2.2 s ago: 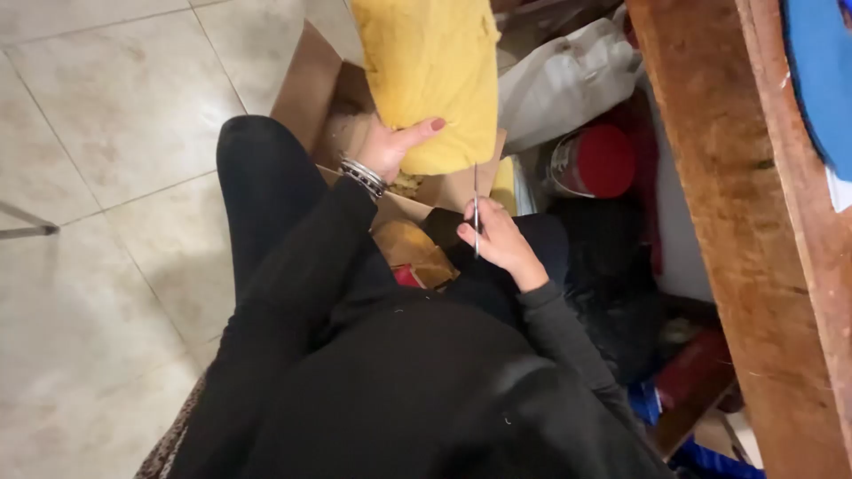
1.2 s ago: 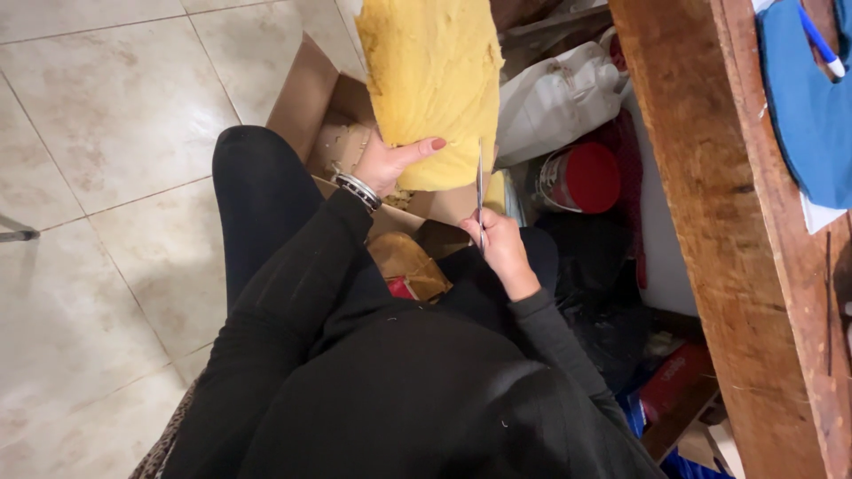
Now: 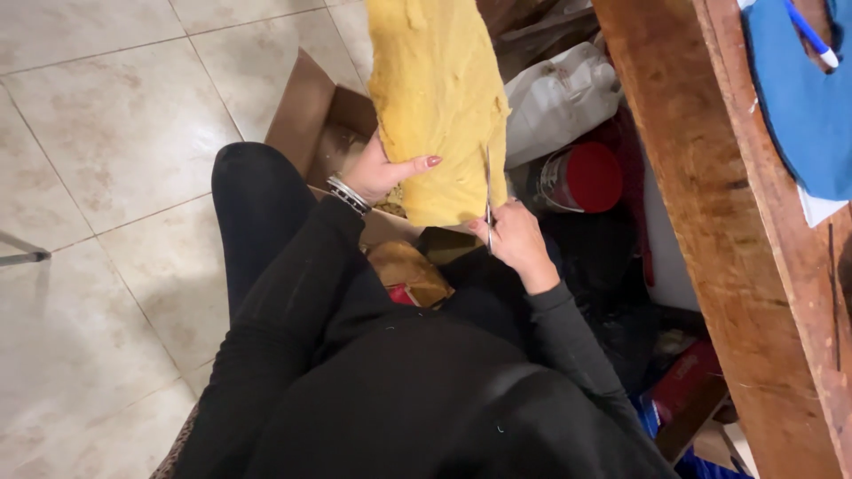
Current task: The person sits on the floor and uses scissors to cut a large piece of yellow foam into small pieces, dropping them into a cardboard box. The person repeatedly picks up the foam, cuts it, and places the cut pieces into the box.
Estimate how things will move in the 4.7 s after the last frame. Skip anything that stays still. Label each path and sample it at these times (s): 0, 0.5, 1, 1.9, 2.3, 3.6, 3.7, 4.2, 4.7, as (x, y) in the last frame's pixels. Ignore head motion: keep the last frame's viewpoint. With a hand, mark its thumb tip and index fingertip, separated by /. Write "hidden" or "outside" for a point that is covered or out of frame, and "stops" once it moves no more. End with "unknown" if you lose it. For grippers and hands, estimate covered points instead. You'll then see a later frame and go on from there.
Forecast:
metal scissors: (489, 202) (485, 195) (486, 211) (485, 198) (486, 193) (474, 196) stops
large yellow foam sheet: (439, 104) (428, 98) (428, 108) (420, 117) (429, 131) (425, 163) (431, 166) (434, 172) (439, 195)
left hand: (433, 167)/(422, 118) (412, 155)/(396, 97) (414, 153)/(406, 115) (409, 151)/(393, 106) (428, 164)/(414, 124) (431, 166)/(412, 128) (441, 183)/(425, 141) (435, 173)/(418, 127) (442, 180)/(438, 149)
right hand: (469, 220)/(490, 226) (464, 226)/(480, 235) (470, 234)/(484, 238) (467, 227)/(492, 230) (465, 224)/(496, 220) (463, 233)/(494, 226) (458, 234)/(490, 216) (460, 229)/(492, 226) (453, 229)/(486, 217)

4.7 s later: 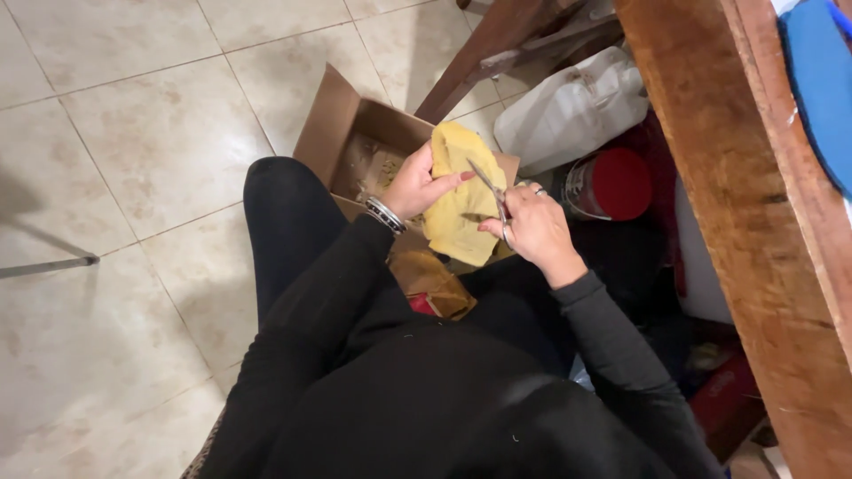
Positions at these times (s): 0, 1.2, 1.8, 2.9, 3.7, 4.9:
metal scissors: (495, 194) (489, 195) (487, 221) (497, 219) (458, 197) (430, 231)
large yellow foam sheet: (463, 194) (460, 191) (461, 209) (469, 173) (480, 191) (385, 168)
narrow yellow foam strip: hidden hidden hidden (419, 105) (401, 87) (335, 83)
left hand: (466, 179)/(462, 149) (472, 188)/(463, 135) (458, 213)/(480, 205) (431, 182)/(419, 104) (352, 96)/(340, 80) (340, 94)/(323, 75)
right hand: (477, 228)/(510, 216) (477, 230)/(510, 221) (482, 246)/(513, 233) (473, 251)/(484, 221) (455, 230)/(460, 228) (411, 214)/(410, 225)

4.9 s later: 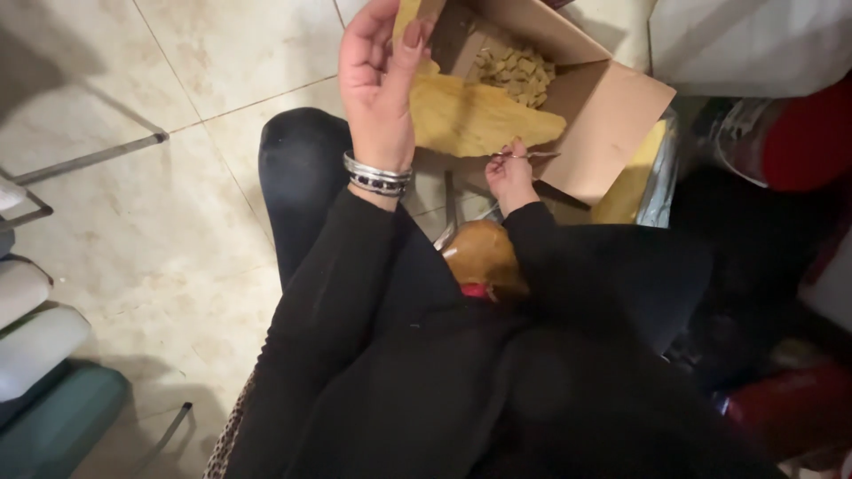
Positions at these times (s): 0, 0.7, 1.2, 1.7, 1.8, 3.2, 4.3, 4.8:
metal scissors: (524, 156) (496, 162) (669, 148) (639, 178) (648, 177) (590, 189) (563, 184) (553, 192)
large yellow foam sheet: (477, 117) (512, 259) stops
narrow yellow foam strip: (410, 19) (461, 19) (564, 119) (589, 172) (608, 154) (572, 142) (552, 142) (541, 131)
left hand: (416, 44)/(393, 2) (460, 46)/(449, 9) (508, 127)/(523, 96) (556, 178)/(577, 159) (572, 207)/(602, 153) (529, 155)/(520, 144) (513, 147)/(511, 134) (507, 140)/(497, 135)
right hand: (506, 128)/(501, 143) (488, 159)/(472, 179) (598, 153)/(669, 119) (567, 213)/(593, 166) (581, 205)/(586, 187) (578, 206)/(560, 232) (550, 201)/(533, 227) (541, 208)/(529, 232)

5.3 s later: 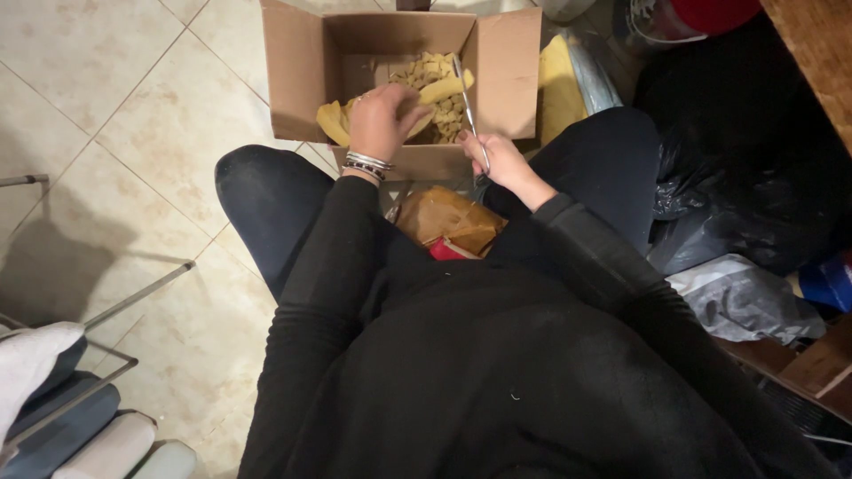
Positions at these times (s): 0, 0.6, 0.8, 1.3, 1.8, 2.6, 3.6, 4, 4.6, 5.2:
metal scissors: (469, 114) (469, 122) (464, 118) (460, 121) (453, 137) (453, 135) (456, 128) (453, 141) (459, 151) (457, 141)
narrow yellow foam strip: (442, 89) (446, 93) (438, 94) (442, 97) (430, 102) (435, 111) (436, 107) (445, 113) (433, 108) (425, 106)
left hand: (428, 109)/(410, 100) (424, 111)/(423, 98) (410, 108)/(413, 95) (420, 116)/(424, 97) (416, 112)/(417, 95) (430, 123)/(424, 101) (416, 125)/(428, 107) (427, 126)/(430, 98) (420, 123)/(419, 108) (411, 125)/(407, 97)
right hand: (463, 132)/(476, 170) (466, 141)/(463, 166) (457, 140)/(471, 172) (458, 147)/(461, 171) (451, 167)/(455, 183) (451, 158)/(465, 185) (445, 157)/(463, 182) (446, 164)/(460, 188) (450, 165)/(465, 188) (453, 164)/(462, 187)

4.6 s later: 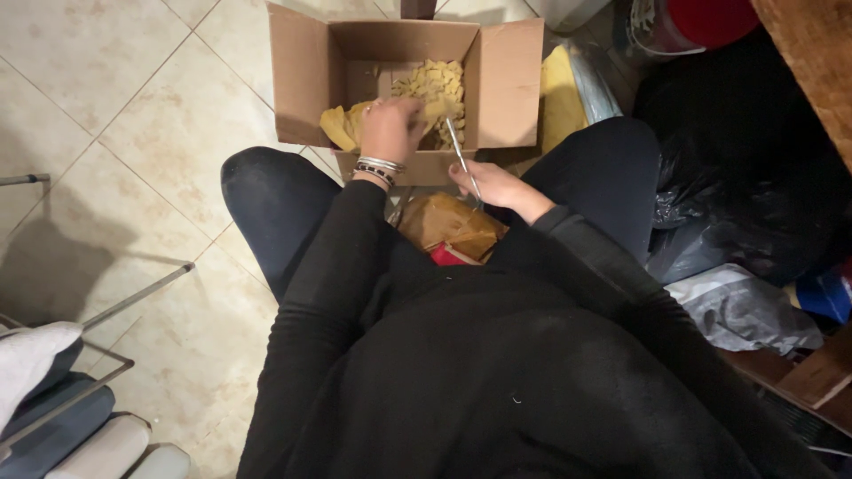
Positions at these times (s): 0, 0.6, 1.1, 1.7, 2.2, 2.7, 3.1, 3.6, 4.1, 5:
metal scissors: (459, 153) (458, 143) (459, 129) (459, 133) (456, 138) (459, 133) (457, 132) (456, 146) (454, 147) (467, 150)
left hand: (421, 126)/(420, 110) (412, 127)/(408, 99) (415, 129)/(403, 106) (424, 129)/(417, 103) (430, 134)/(427, 113) (412, 124)/(406, 100) (426, 132)/(424, 108) (414, 121)/(403, 96) (417, 126)/(406, 101) (446, 126)/(415, 81)

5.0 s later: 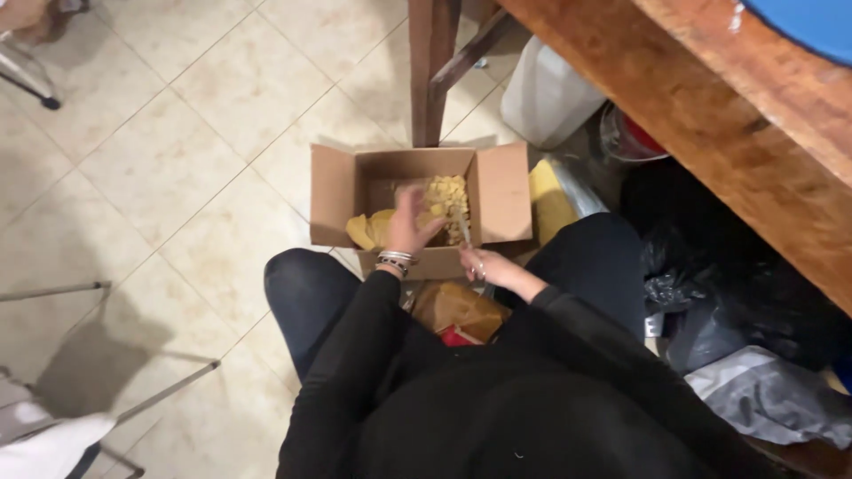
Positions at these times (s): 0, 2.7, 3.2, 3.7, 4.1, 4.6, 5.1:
metal scissors: (467, 239) (454, 217) (461, 218) (468, 219) (508, 168) (523, 155) (532, 180)
large yellow foam sheet: (370, 229) (369, 250) (402, 247) (431, 244) (454, 224) (459, 248) (398, 223)
left hand: (447, 220)/(420, 186) (379, 211)/(358, 198) unknown
right hand: (461, 247)/(465, 270) (453, 242)/(450, 245) unknown

